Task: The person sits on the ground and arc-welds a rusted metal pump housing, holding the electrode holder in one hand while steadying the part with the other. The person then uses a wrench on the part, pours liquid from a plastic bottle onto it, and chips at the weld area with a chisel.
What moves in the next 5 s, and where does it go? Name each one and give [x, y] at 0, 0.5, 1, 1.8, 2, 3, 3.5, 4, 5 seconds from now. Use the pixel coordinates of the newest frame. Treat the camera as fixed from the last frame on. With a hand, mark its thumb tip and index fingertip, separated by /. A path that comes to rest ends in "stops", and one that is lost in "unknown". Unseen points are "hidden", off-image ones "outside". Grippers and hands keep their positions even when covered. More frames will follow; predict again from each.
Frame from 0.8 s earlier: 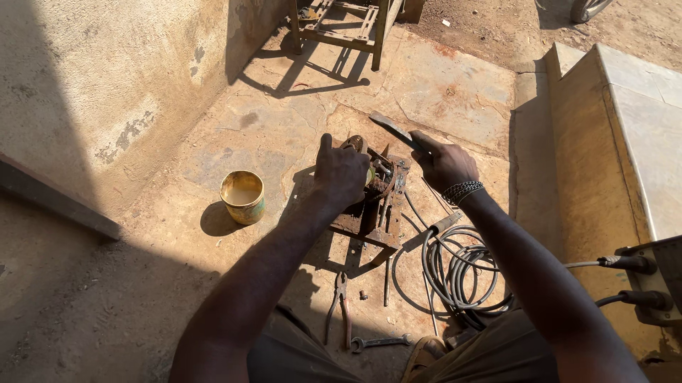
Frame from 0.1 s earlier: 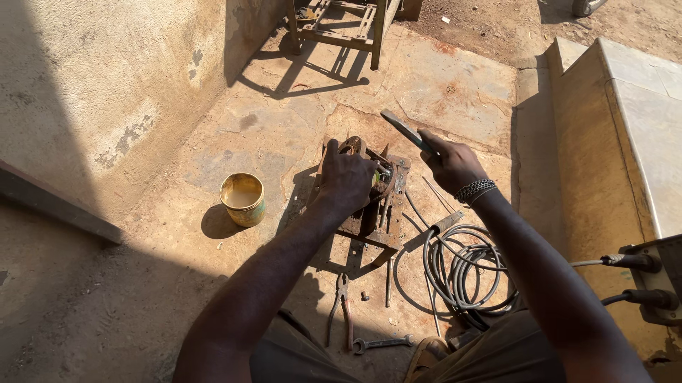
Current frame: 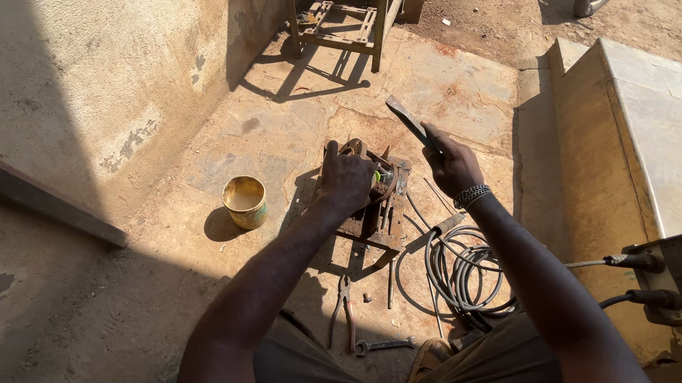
metal chisel with teal shaft: [421, 134] [407, 172] [414, 132] [422, 132] [412, 162] [409, 169] [406, 149] [414, 115] [415, 125]
right hand: [415, 149]/[412, 124] [418, 169]/[400, 158] [407, 145]/[400, 121] [414, 145]/[407, 121] [417, 163]/[401, 149] [415, 157]/[402, 143] [407, 153]/[405, 151] [407, 127]/[412, 131] [419, 131]/[415, 134]

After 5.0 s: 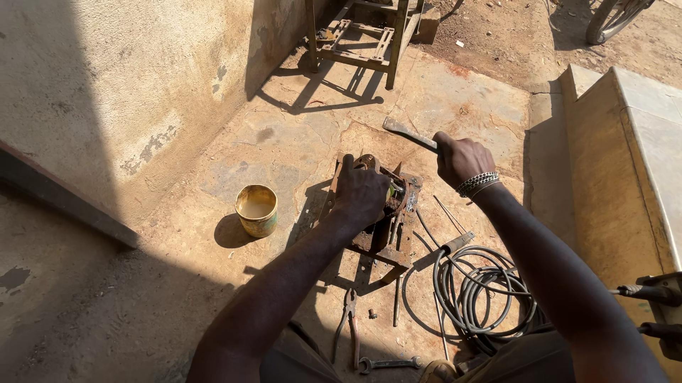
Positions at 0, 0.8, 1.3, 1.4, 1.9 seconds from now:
metal chisel with teal shaft: [430, 145] [468, 133] [440, 146] [436, 149] [436, 171]
left hand: [375, 191]/[377, 195] [383, 190]/[380, 197] [369, 197]/[372, 196] [370, 199]/[374, 196] [366, 205]/[367, 192]
right hand: [435, 151]/[430, 154] [464, 139]/[459, 138] [438, 137]/[437, 141] [437, 135]/[429, 134] [425, 160]/[438, 169]

